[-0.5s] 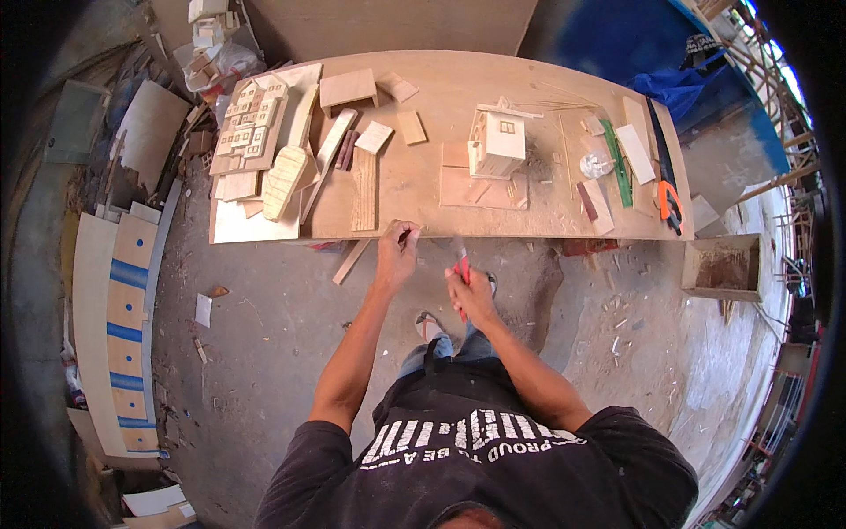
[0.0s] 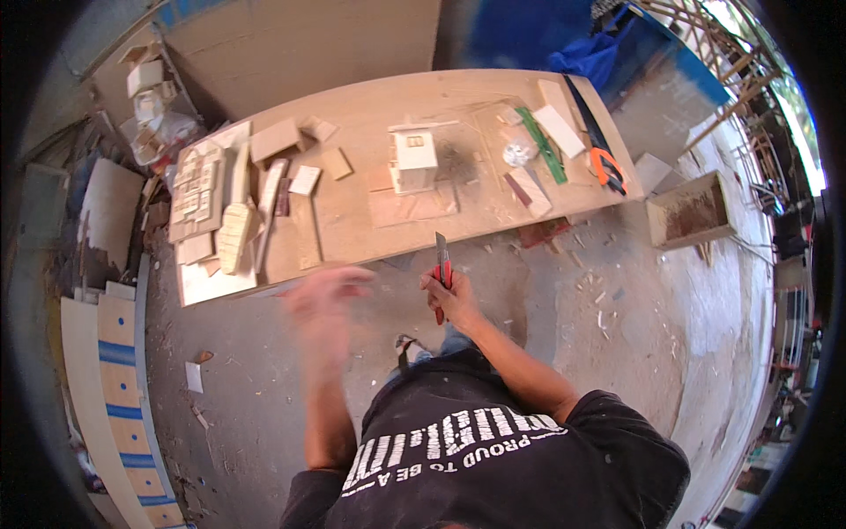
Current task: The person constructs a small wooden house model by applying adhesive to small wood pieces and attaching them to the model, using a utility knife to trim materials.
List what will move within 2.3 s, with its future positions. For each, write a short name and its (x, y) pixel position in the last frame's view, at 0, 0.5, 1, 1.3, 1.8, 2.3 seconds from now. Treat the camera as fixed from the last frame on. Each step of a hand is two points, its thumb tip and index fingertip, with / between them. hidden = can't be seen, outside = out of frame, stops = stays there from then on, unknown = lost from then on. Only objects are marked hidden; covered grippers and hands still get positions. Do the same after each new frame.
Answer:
red utility knife: (443, 271) (498, 232) (524, 207) (530, 193) (514, 216) (421, 250)
small thin wood strip: hidden hidden hidden hidden (467, 230) (397, 266)
left hand: (345, 301)/(356, 299) (406, 228)/(400, 217) (432, 198)/(426, 204) (436, 199)/(432, 201) (462, 236)/(465, 239) (401, 267)/(405, 261)
right hand: (425, 277)/(423, 283) (483, 238)/(481, 240) (511, 212)/(509, 211) (518, 198)/(516, 199) (500, 222)/(499, 225) (407, 262)/(408, 260)

